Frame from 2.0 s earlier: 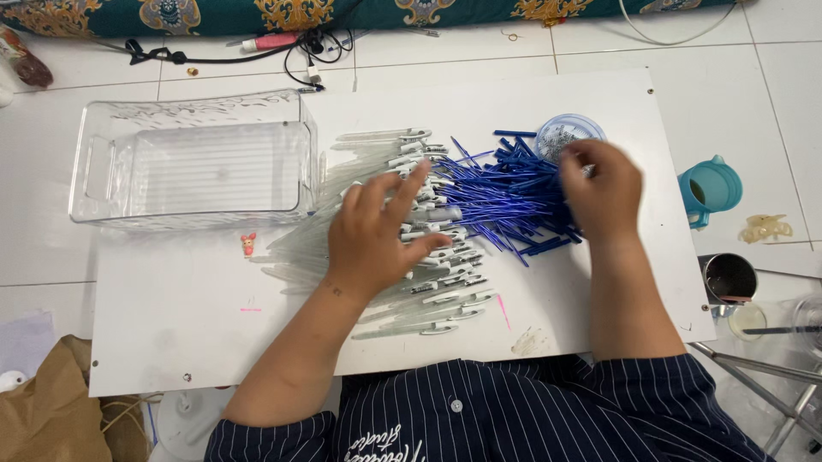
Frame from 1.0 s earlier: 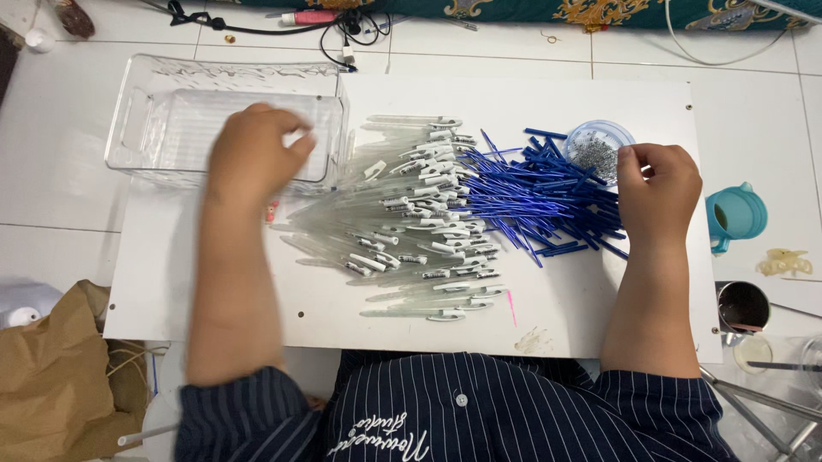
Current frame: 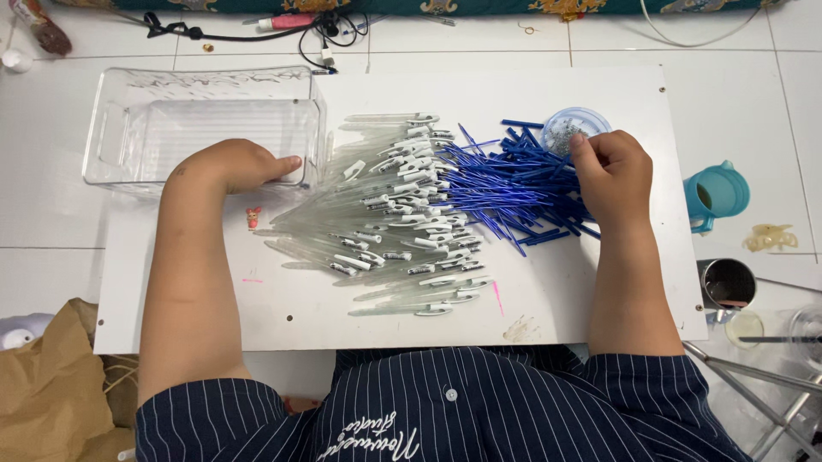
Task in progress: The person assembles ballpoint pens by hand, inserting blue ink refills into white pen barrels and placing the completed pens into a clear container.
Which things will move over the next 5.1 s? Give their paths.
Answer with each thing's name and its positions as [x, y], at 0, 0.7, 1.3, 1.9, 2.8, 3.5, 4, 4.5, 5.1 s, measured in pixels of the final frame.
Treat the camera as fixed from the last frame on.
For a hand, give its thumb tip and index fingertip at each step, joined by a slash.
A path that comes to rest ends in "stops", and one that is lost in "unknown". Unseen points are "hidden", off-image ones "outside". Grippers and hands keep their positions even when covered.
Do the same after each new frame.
clear pen barrel with white clip: hidden [436, 217] [468, 207] [465, 207] [425, 179] [429, 205] [423, 197] [427, 174] [426, 196]
blue pen plunger tube: hidden hidden [523, 193] [510, 191] hidden [505, 91] stops
thin blue ink refill: hidden hidden hidden hidden hidden [458, 218] [465, 212] [503, 192] hidden
left hand: [301, 158]/[272, 180] [436, 183]/[429, 155] [459, 212]/[457, 184] [455, 216]/[446, 211] [420, 186]/[411, 185] [438, 204]/[453, 207] [430, 190]/[439, 193] [409, 173]/[414, 168] [439, 194]/[445, 204]
right hand: [583, 135]/[578, 155] [471, 221]/[463, 216] [525, 194]/[517, 200] [516, 183]/[509, 203] [581, 155]/[573, 184] [488, 200]/[462, 209] [478, 209]/[477, 221] [511, 190]/[511, 185] [480, 205]/[462, 215]

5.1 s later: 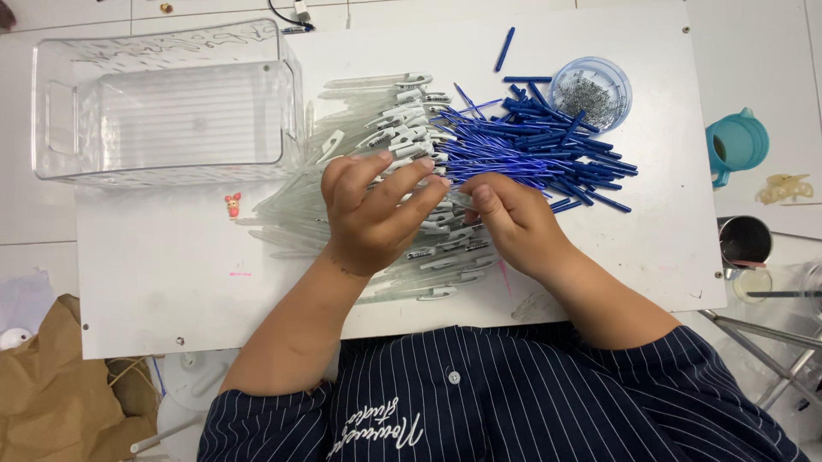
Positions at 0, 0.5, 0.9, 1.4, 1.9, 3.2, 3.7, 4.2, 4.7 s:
clear pen barrel with white clip: [417, 181] [400, 148] [393, 145] hidden hidden hidden hidden hidden hidden
blue pen plunger tube: [505, 49] [505, 49] [505, 49] [505, 60] [532, 68] stops
left hand: [432, 177]/[439, 189] [384, 161]/[389, 152] [376, 172]/[384, 155] [397, 177]/[383, 156] [396, 160]/[381, 144] [267, 72]/[263, 55] [404, 155]/[396, 138] [404, 156]/[401, 151] [411, 162]/[408, 156]
right hand: [479, 185]/[459, 196] [587, 90]/[581, 100] [604, 54]/[587, 68] [517, 40]/[514, 48] [553, 57]/[546, 60] [665, 69]/[656, 73] [650, 69]/[643, 73] [607, 85]/[610, 79] [612, 87]/[605, 86]

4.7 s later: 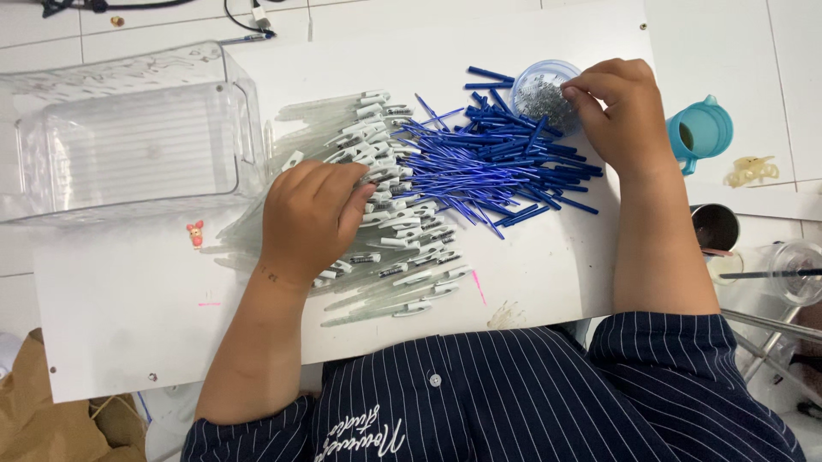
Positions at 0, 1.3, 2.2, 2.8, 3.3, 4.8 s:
clear pen barrel with white clip: [353, 180] [430, 220] [405, 200] stops
left hand: [366, 182]/[363, 176] [434, 225]/[433, 208] [411, 209]/[406, 191] stops
right hand: [570, 90]/[563, 89] [474, 208]/[476, 220] [488, 173]/[478, 168] [518, 181]/[517, 179] [532, 145]/[523, 123] [517, 170]/[513, 158]

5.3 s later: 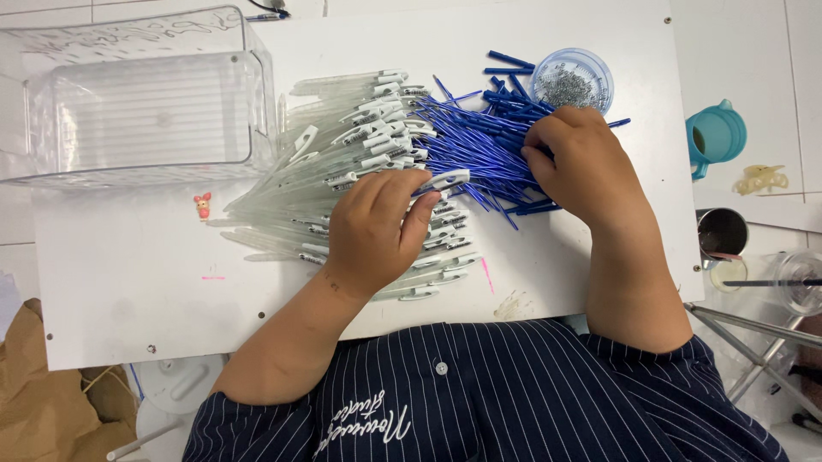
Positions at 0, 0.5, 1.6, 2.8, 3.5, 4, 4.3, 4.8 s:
clear pen barrel with white clip: [428, 186] [430, 187] [436, 191] [442, 198] [439, 193] [439, 197] [441, 200] [444, 202]
blue pen plunger tube: hidden [530, 149] [499, 170] [488, 190] [496, 181] [485, 187] hidden hidden
left hand: [435, 193]/[431, 174] [435, 195]/[431, 176] [438, 198]/[435, 177] [450, 205]/[452, 177] [442, 203]/[438, 165] [442, 207]/[440, 172] [446, 208]/[444, 184] [449, 209]/[445, 183]
right hand: [533, 154]/[531, 143] [536, 154]/[533, 142] [507, 167]/[499, 164] [480, 194]/[483, 184] [489, 180]/[481, 164] [482, 183]/[480, 183] [483, 178]/[486, 194] [492, 174]/[490, 214]

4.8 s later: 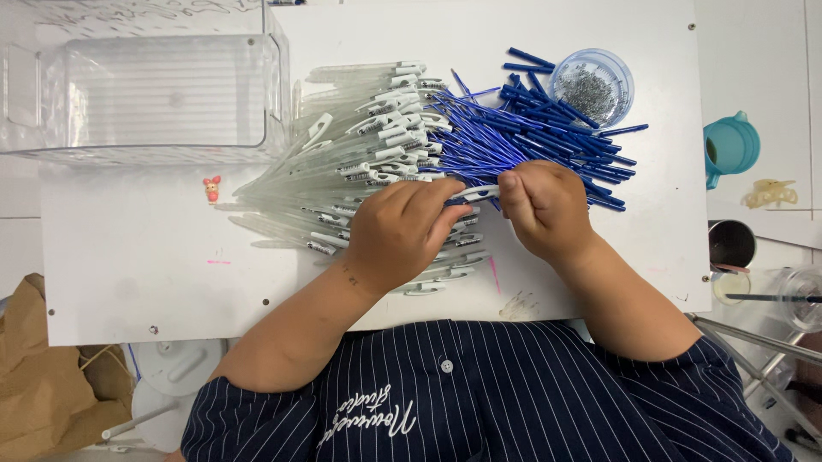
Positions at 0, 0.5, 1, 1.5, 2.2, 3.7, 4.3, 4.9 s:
clear pen barrel with white clip: [459, 198] [462, 185] [470, 183] [474, 190] [470, 187] [199, 114] stops
clear pen barrel with white clip: hidden hidden hidden hidden hidden [386, 147] [398, 152] [410, 162]
left hand: [464, 204]/[463, 178] [463, 196]/[460, 153] [453, 195]/[460, 180] [459, 201]/[463, 186] [458, 200]/[459, 187] [389, 159]/[381, 144] [408, 155]/[400, 156] [419, 163]/[423, 148]
right hand: [509, 171]/[504, 212] [516, 169]/[510, 165] [534, 160]/[525, 173] [543, 153]/[530, 202] [538, 156]/[522, 180] [595, 94]/[591, 79] [602, 85]/[593, 85] [540, 117]/[536, 122]

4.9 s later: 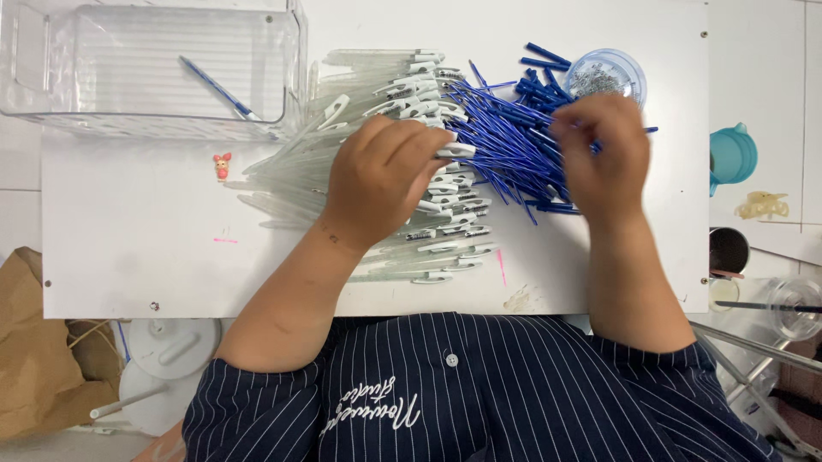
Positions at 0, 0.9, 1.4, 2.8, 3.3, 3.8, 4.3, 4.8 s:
clear pen barrel with white clip: [432, 150] [451, 173] [441, 151] [429, 139] [432, 144] [403, 140] [432, 146] [438, 152]
thin blue ink refill: hidden hidden [501, 150] [517, 132] [511, 136] hidden hidden hidden
left hand: [440, 151]/[447, 136] [459, 171]/[469, 160] [452, 156]/[457, 136] [428, 142]/[438, 126] [442, 152]/[444, 134] [412, 146]/[399, 123] [445, 153]/[439, 133] [454, 155]/[445, 139]
right hand: [560, 114]/[556, 118] [487, 184]/[490, 159] [515, 147]/[513, 143] [566, 114]/[566, 123] [565, 121]/[557, 133] [590, 105]/[586, 101] [578, 111]/[567, 87] [572, 114]/[566, 113]

